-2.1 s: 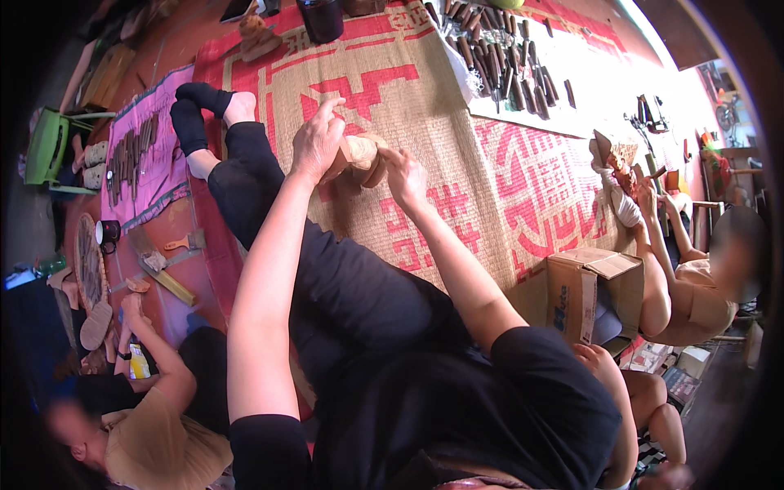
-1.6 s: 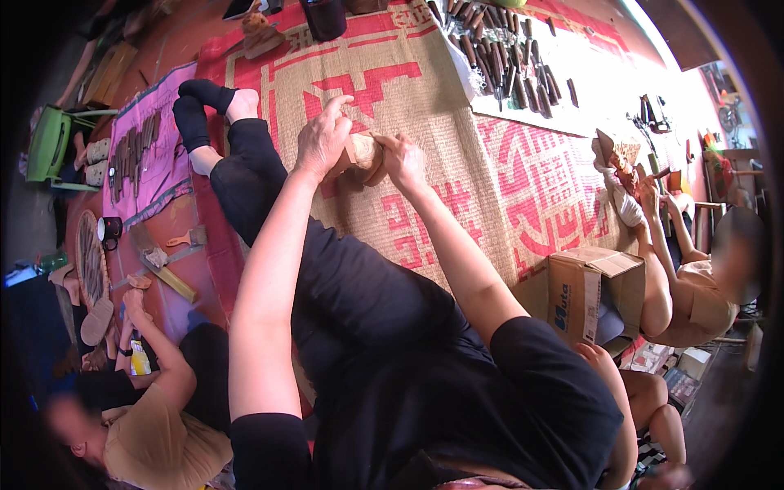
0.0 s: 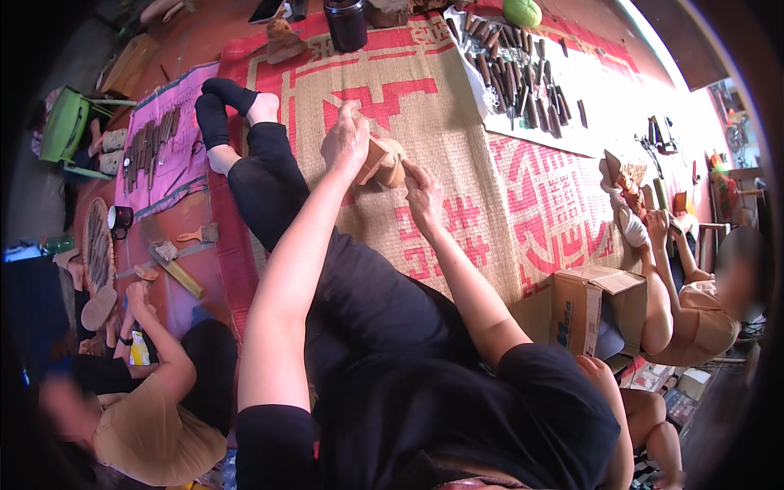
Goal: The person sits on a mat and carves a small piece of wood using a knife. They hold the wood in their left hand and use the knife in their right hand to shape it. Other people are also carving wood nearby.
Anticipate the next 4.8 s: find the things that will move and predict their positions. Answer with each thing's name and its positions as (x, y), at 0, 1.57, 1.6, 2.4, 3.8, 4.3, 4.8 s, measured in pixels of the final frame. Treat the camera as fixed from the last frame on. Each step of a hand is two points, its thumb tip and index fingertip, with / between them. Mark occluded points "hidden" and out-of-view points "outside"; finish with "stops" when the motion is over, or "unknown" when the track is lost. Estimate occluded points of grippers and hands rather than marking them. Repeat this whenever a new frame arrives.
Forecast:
left hand: (360, 117)/(351, 101) (400, 138)/(377, 139) stops
right hand: (408, 179)/(404, 162) (393, 165)/(390, 152) (395, 165)/(392, 151) (388, 165)/(391, 142) (397, 159)/(393, 149) stops

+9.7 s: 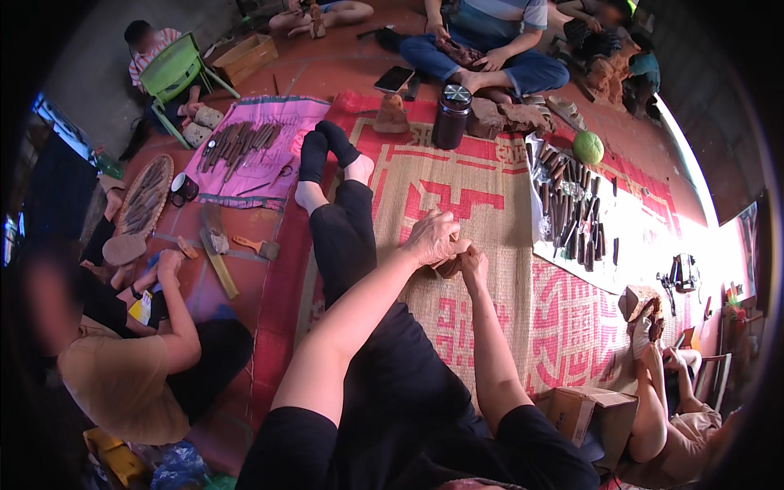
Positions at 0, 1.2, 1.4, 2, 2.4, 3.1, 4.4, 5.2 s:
right hand: (461, 251)/(459, 247) (459, 252)/(457, 251) (457, 250)/(454, 250) (454, 249)/(454, 251) (451, 253)/(449, 256) (458, 257)/(452, 256) (453, 264)/(449, 258) (451, 265)/(448, 256)

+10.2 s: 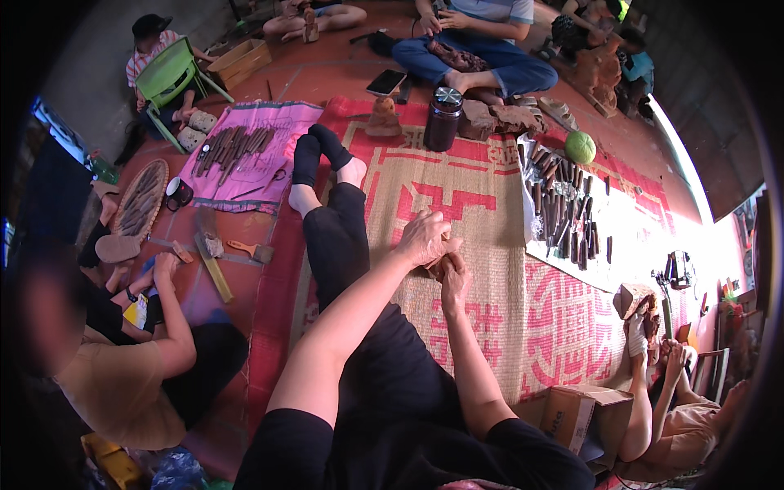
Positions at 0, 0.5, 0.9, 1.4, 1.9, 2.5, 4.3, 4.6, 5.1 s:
small wooden carving: (435, 265) (438, 263) (441, 261) (437, 261) (437, 261) (437, 261) (442, 250) (436, 246) (442, 254)
left hand: (459, 243)/(443, 235) (463, 243)/(445, 236) (464, 243)/(447, 236) (460, 240)/(443, 235) (458, 240)/(442, 235) (461, 242)/(444, 234) (454, 239)/(437, 234) (441, 234)/(428, 230) (446, 237)/(433, 234)

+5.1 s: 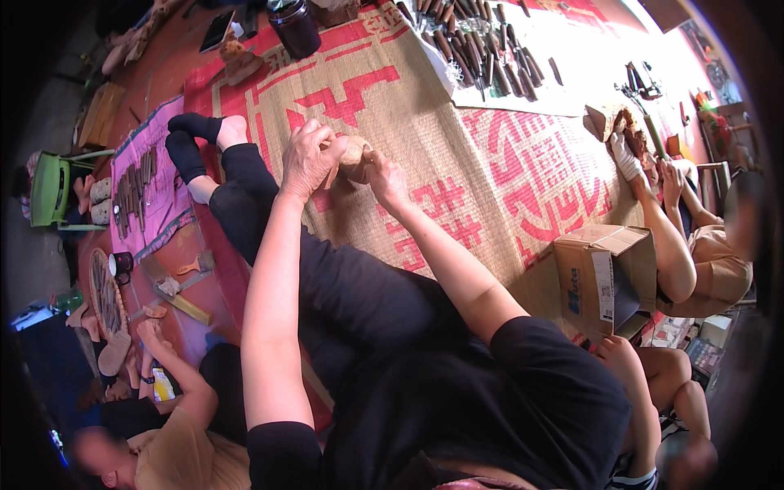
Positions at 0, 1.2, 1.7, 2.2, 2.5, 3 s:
small wooden carving: (349, 159) (354, 155) (368, 164) (354, 161) (340, 158) (334, 157)
small carving tool: hidden (395, 170) (389, 161) (367, 172) (350, 144) (350, 140)
left hand: (342, 139)/(329, 144) (345, 131)/(324, 138) (374, 130)/(344, 130) (355, 119)/(336, 132) (333, 111)/(317, 125) (317, 113)/(307, 127)
right hand: (365, 160)/(364, 152) (395, 176)/(395, 163) (394, 173)/(392, 161) (375, 180)/(373, 174) (366, 162)/(360, 149) (359, 164)/(347, 148)

